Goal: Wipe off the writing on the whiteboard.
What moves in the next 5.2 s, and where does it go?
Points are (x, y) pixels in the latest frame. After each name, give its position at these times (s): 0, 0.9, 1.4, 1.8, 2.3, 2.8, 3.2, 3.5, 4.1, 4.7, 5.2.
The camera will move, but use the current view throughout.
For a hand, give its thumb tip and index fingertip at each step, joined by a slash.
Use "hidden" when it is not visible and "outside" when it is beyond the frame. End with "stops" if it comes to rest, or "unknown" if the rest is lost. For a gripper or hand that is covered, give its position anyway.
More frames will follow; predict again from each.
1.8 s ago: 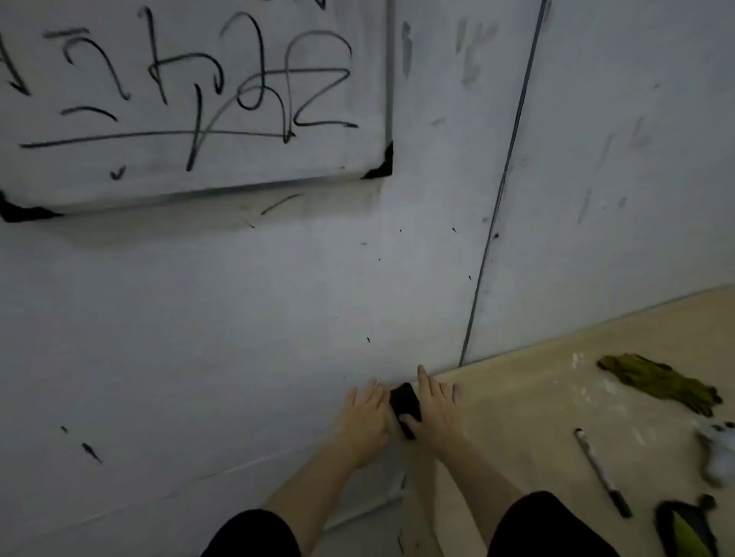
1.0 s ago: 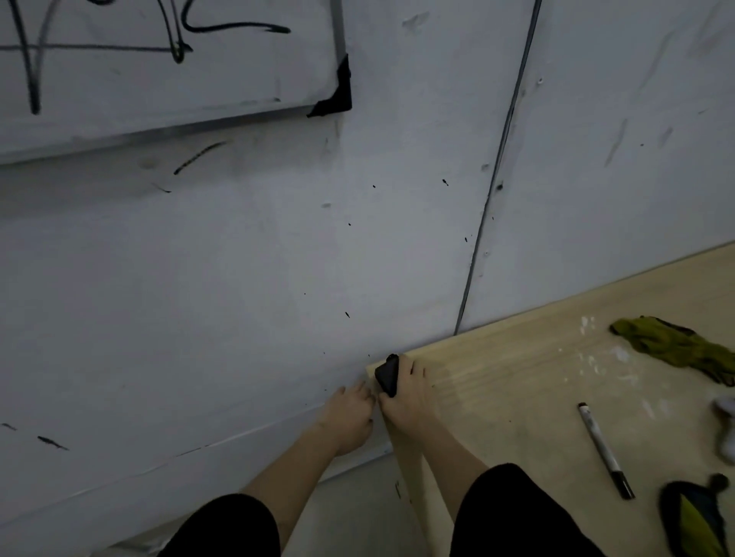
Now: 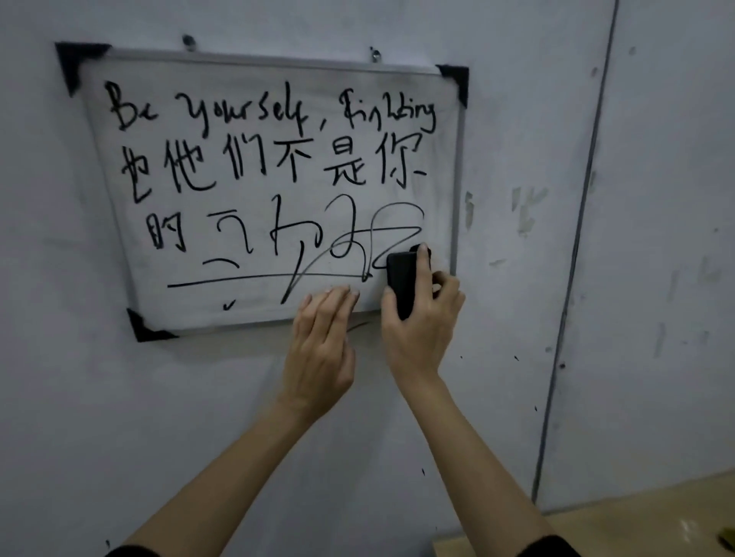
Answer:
black board eraser: (408, 281) (415, 271) (387, 246) (414, 221) (381, 221) (368, 234) (370, 233) (435, 211) (398, 248) (355, 218) (359, 202)
left hand: (339, 336)/(347, 289) (305, 338)/(327, 297) (302, 311)/(309, 281) (327, 310)/(337, 280) (323, 314)/(346, 290) (322, 313)/(347, 291) (327, 315)/(348, 291) (322, 316)/(349, 290) (323, 317)/(350, 292) (287, 310)/(290, 277) (282, 308)/(271, 264)
right hand: (391, 288)/(425, 249) (389, 270)/(415, 243) (365, 251)/(387, 220) (394, 228)/(415, 197) (368, 230)/(379, 195) (355, 242)/(355, 214) (358, 237)/(362, 212) (419, 210)/(432, 187) (382, 253)/(391, 228) (346, 225)/(350, 194) (352, 202)/(367, 175)

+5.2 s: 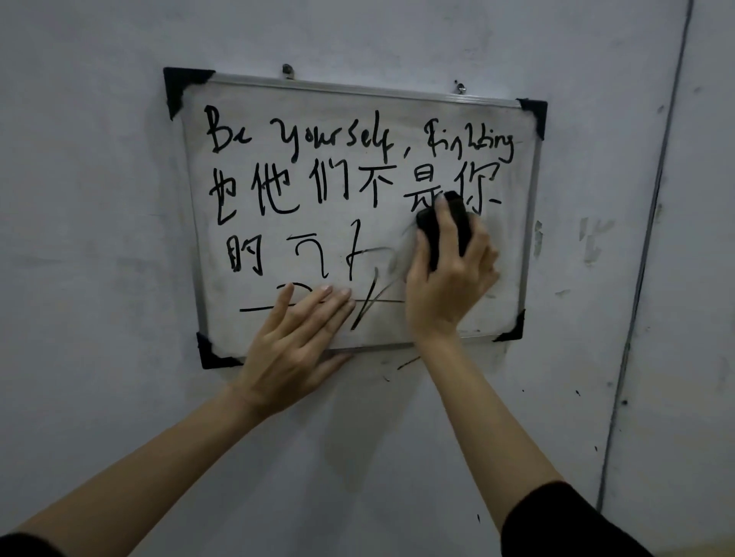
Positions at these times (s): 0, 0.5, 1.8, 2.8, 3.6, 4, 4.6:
black board eraser: (444, 229) (422, 239) (381, 284) (360, 305) (439, 273) (487, 290) (467, 311)
left hand: (350, 336)/(344, 290) (350, 334)/(346, 291) (339, 336)/(329, 283) (335, 332)/(321, 280) (340, 337)/(324, 279) (378, 351)/(390, 290) (385, 335)/(393, 297)
right hand: (425, 228)/(444, 202) (402, 236)/(420, 211) (364, 283)/(374, 256) (342, 308)/(349, 280) (417, 266)/(436, 248) (466, 281)/(486, 264) (450, 305)/(467, 285)

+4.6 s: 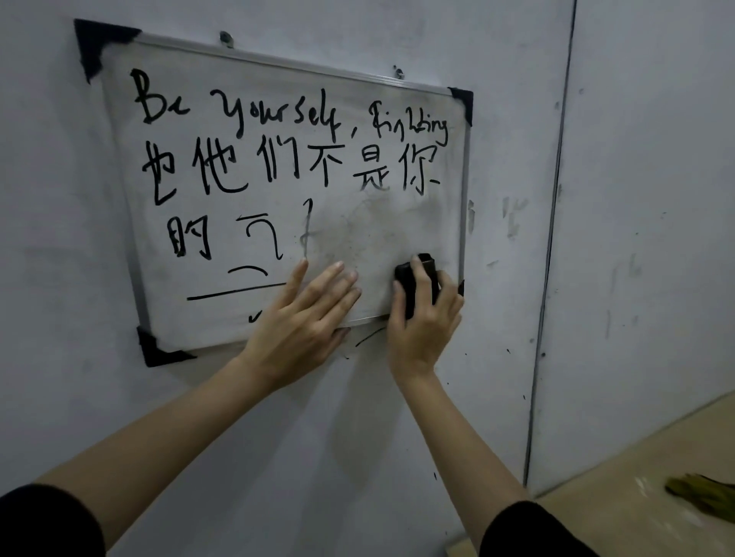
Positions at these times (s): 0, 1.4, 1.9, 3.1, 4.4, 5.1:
black board eraser: (417, 285) (250, 244) (238, 245) (206, 212) (229, 289) (276, 278)
left hand: (343, 314)/(348, 276) (125, 279)/(107, 229) (118, 285)/(108, 233) (127, 275)/(105, 237) (136, 302)/(109, 257) (136, 302)/(107, 259)
right hand: (401, 280)/(415, 261) (231, 246)/(233, 215) (223, 247)/(220, 215) (194, 220)/(167, 193) (219, 292)/(186, 278) (256, 285)/(239, 262)

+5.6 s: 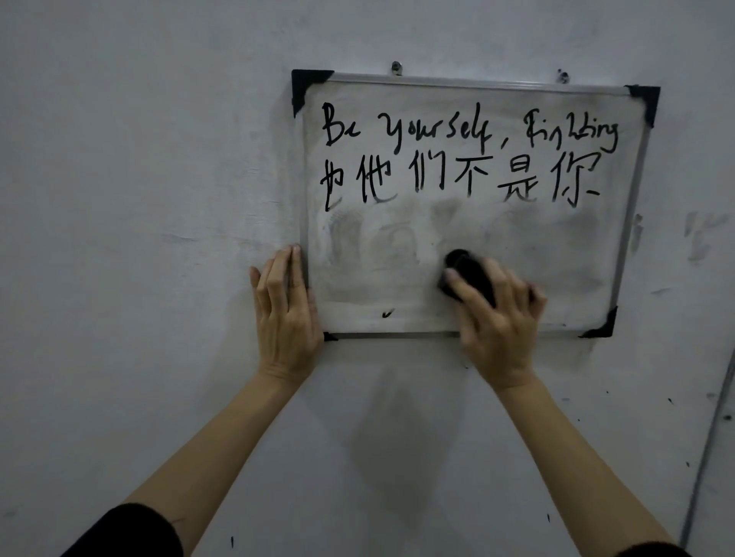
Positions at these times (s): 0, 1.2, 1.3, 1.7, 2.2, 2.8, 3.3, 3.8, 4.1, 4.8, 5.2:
black board eraser: (473, 284) (398, 281) (454, 247) (403, 238) (447, 191) (439, 156) (456, 135) (399, 151) (351, 194) (349, 201) (353, 104)
left hand: (302, 281)/(286, 248) (308, 276)/(287, 247) (309, 266)/(287, 238) (307, 240)/(285, 208) (300, 224)/(284, 192) (297, 195)/(282, 162) (298, 192)/(282, 161) (297, 194)/(283, 165) (299, 194)/(285, 168) (298, 211)/(286, 184) (296, 216)/(285, 187)
right hand: (465, 284)/(452, 261) (397, 287)/(371, 268) (449, 253)/(436, 227) (387, 245)/(383, 220) (427, 198)/(435, 172) (415, 155)/(428, 132) (430, 131)/(446, 109) (381, 162)/(385, 127) (343, 200)/(337, 173) (338, 205)/(322, 185) (344, 124)/(326, 85)

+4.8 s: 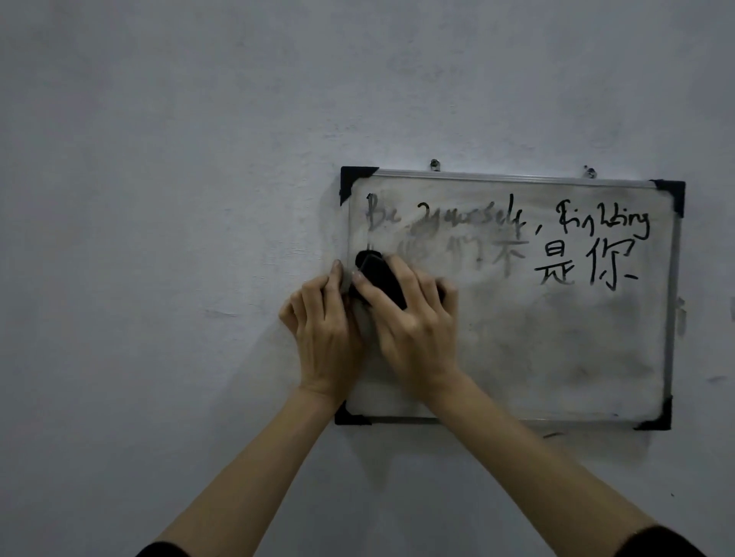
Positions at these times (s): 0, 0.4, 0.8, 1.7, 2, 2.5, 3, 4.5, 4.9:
black board eraser: (389, 283) (395, 196) (388, 236) (444, 211) (428, 212) (411, 223) (482, 237) (514, 212) (502, 247)
left hand: (338, 290)/(329, 265) (335, 294)/(327, 267) (339, 259)/(328, 230) (338, 246)/(329, 220) (337, 246)/(328, 221) (337, 248)/(327, 221) (340, 248)/(331, 212) (404, 196)/(414, 159) (333, 257)/(325, 222)
right hand: (378, 286)/(364, 267) (386, 212)/(372, 180) (380, 250)/(372, 222) (419, 207)/(437, 193) (408, 209)/(422, 194) (391, 224)/(404, 209) (460, 231)/(475, 216) (493, 208)/(507, 196) (472, 242)/(490, 230)

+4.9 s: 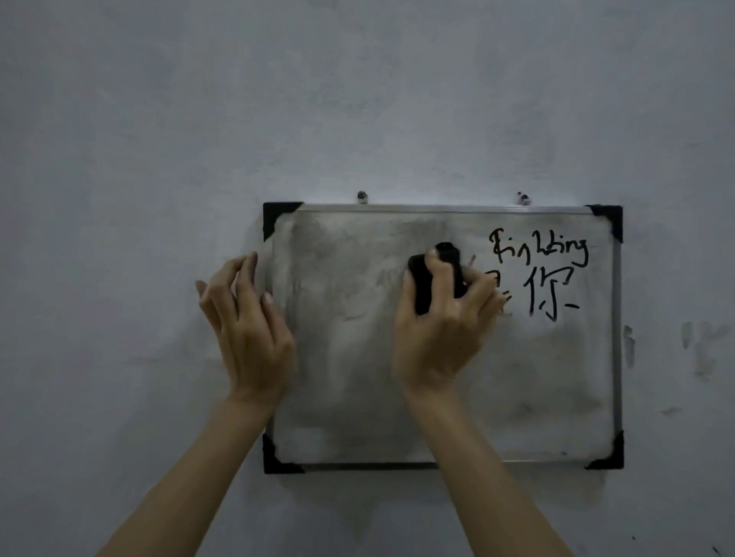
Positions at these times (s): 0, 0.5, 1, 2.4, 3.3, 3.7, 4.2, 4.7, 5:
black board eraser: (438, 279) (448, 274) (432, 283) (549, 251) (501, 316) (550, 295) (555, 287) (591, 313) (598, 288)
left hand: (258, 296)/(248, 260) (264, 293)/(255, 268) (264, 295)/(256, 269) (457, 258)/(445, 203) (511, 459)/(456, 368) (505, 463)/(450, 365) (509, 457)/(448, 361) (504, 428)/(447, 357) (499, 424)/(446, 357)
right hand: (407, 274)/(424, 262) (422, 264)/(442, 253) (405, 273)/(425, 257) (521, 242)/(541, 227) (474, 313)/(486, 291) (520, 289)/(537, 277) (525, 281)/(543, 271) (561, 305)/(578, 293) (571, 283)/(587, 269)

